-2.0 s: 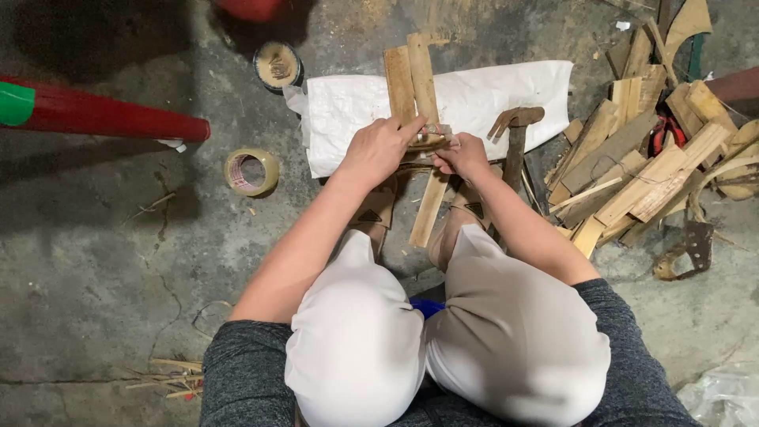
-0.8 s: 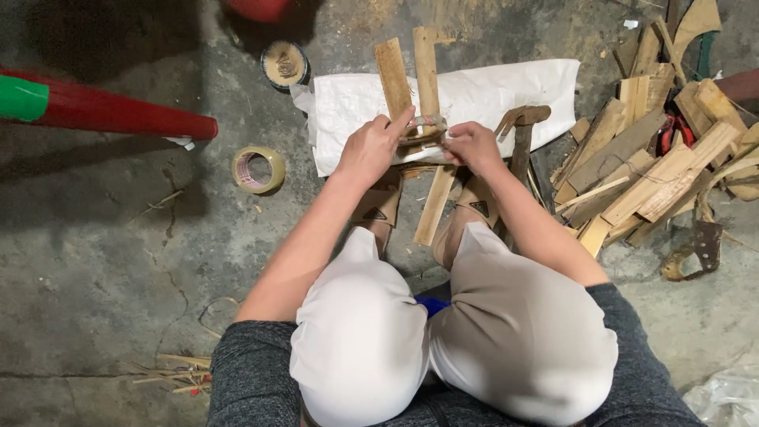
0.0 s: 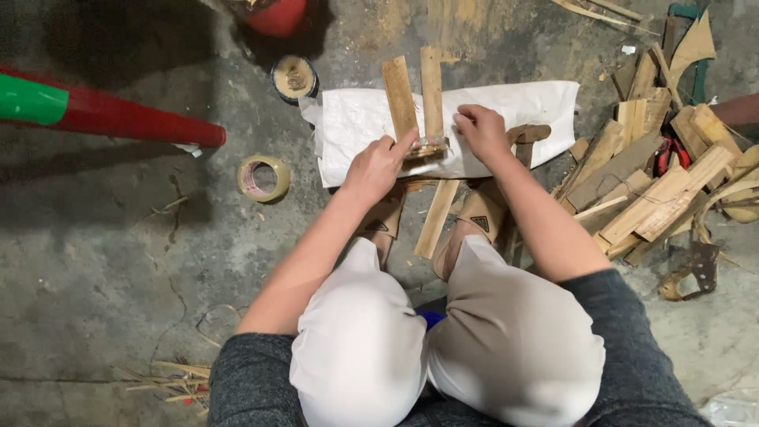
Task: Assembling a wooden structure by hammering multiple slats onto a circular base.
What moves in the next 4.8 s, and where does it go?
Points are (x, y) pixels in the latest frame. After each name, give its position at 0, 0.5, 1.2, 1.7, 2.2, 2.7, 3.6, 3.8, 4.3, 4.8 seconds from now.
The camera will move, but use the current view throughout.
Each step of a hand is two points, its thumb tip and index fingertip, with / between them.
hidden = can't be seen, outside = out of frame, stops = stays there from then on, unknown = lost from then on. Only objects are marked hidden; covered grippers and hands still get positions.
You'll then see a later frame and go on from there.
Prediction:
rusty claw hammer: (524, 158) (524, 158) (524, 151) (522, 170) (531, 187) (466, 215) (457, 199) stops
right hand: (457, 115)/(460, 109) (442, 125)/(438, 119) (500, 165)/(514, 150) (503, 207)/(526, 195) (522, 224)/(534, 219) (480, 235)/(493, 216) (473, 217)/(480, 195) (478, 215)/(483, 194) (476, 212)/(480, 193) (476, 218)/(480, 194)

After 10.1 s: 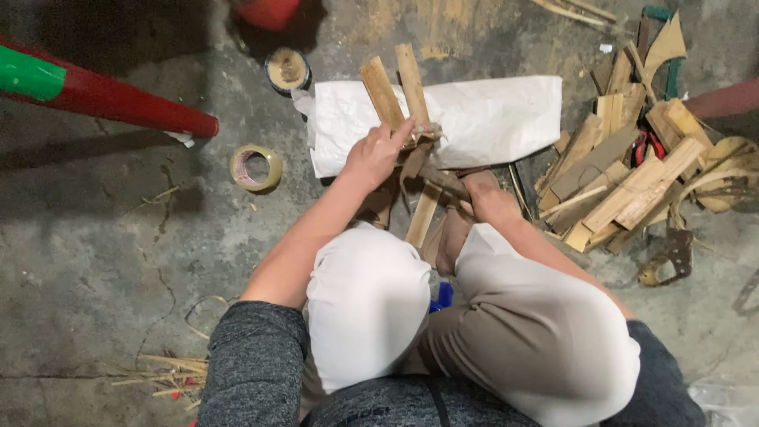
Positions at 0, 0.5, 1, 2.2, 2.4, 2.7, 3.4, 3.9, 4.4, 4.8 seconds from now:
round hoop with two wooden slats attached: (403, 109) (404, 109) (402, 109) (402, 109) (401, 107) (403, 116) (402, 119) (406, 110) (417, 111) (420, 111)
rusty claw hammer: (447, 183) (440, 182) (448, 188) (512, 159) stops
left hand: (393, 141)/(412, 117) (397, 143)/(410, 118) (399, 143)/(410, 116) (401, 137)/(398, 118) (389, 121)/(398, 130) (384, 121)/(384, 116) (390, 131)/(371, 109) (393, 120)/(389, 93) (394, 106)/(390, 90) (393, 92)/(393, 88)
right hand: (460, 201)/(476, 197) (452, 198)/(461, 184) (460, 210)/(475, 199) (493, 128)/(508, 125) (454, 97)/(461, 93) (426, 111)/(432, 106) (426, 121)/(429, 114) (428, 120)/(429, 116) (438, 120)/(440, 120) (441, 119)/(442, 119)

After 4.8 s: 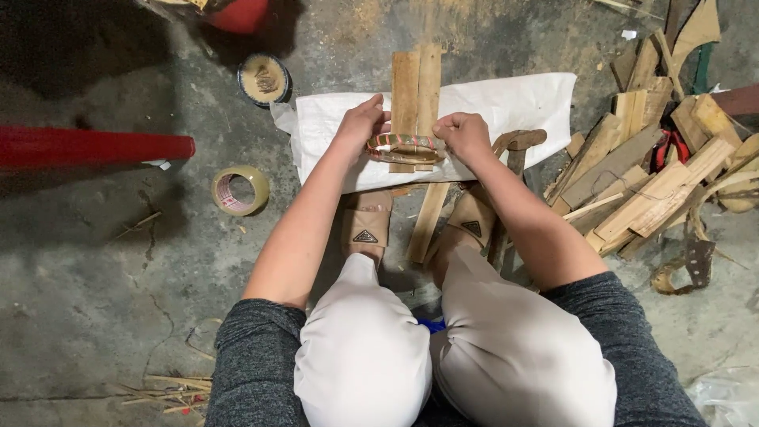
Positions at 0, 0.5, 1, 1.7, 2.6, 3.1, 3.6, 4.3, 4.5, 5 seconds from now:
left hand: (379, 106)/(380, 97) (370, 103)/(375, 103) (375, 100)/(379, 107) (372, 96)/(375, 102) (358, 132)/(368, 132) (356, 133)/(371, 134) (359, 135)/(371, 138) (360, 141)/(370, 139) (358, 146)/(368, 143) (355, 153)/(362, 149)
right hand: (435, 129)/(437, 129) (438, 131)/(438, 121) (448, 128)/(435, 118) (447, 129)/(437, 117) (443, 165)/(449, 151) (437, 165)/(445, 150) (446, 202)/(450, 203) (431, 210)/(430, 189) (429, 213)/(426, 194) (430, 210)/(432, 194)

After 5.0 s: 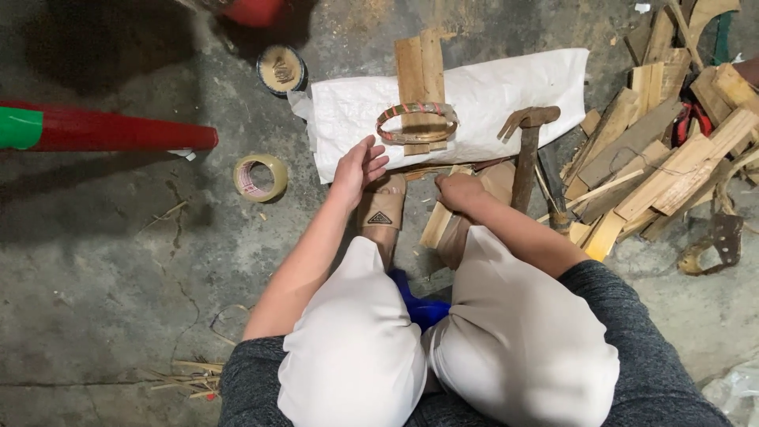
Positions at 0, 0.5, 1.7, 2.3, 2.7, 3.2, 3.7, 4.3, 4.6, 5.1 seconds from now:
pale single wooden slat: (445, 208) (442, 209) (435, 196) (405, 183) (367, 186) (364, 149) (376, 121) (385, 107) stops
left hand: (364, 140)/(371, 138) (367, 147)/(372, 143) (415, 216)/(418, 192) (396, 207)/(400, 201) (362, 216)/(366, 209) (368, 174)/(361, 157) (378, 153)/(369, 126) (380, 141)/(372, 118) (377, 146)/(375, 124) (388, 159)/(372, 125)
right hand: (440, 199)/(442, 184) (446, 183)/(451, 180) (457, 180)/(453, 172) (465, 179)/(453, 160) (468, 161)/(474, 153) (474, 125)/(470, 121) (455, 138)/(456, 128) (444, 141)/(453, 115) stops

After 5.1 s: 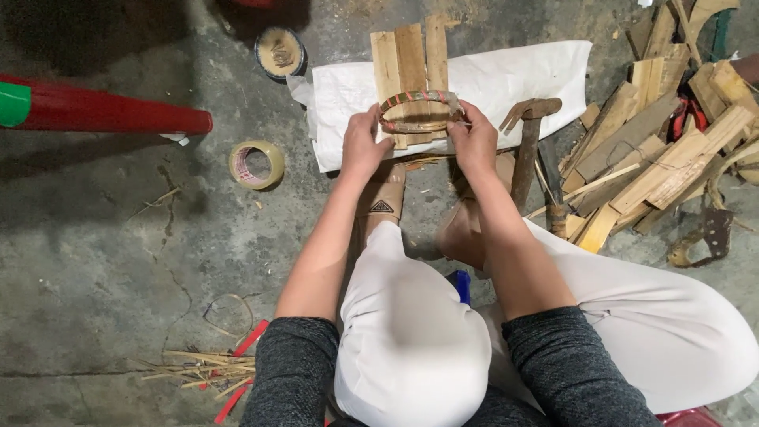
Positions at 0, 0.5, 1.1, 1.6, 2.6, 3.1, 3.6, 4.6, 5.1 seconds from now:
left hand: (392, 143)/(377, 107) (382, 127)/(380, 99) (392, 156)/(379, 127) (393, 152)/(383, 129) (377, 132)/(379, 108) (380, 127)/(383, 102) (378, 125)/(382, 105) (374, 127)/(376, 110) (374, 127)/(376, 110)
right hand: (451, 124)/(457, 102) (441, 134)/(451, 119) (446, 125)/(452, 103) (450, 125)/(454, 102) (451, 126)/(451, 102) (461, 130)/(467, 102) (446, 134)/(449, 121) stops

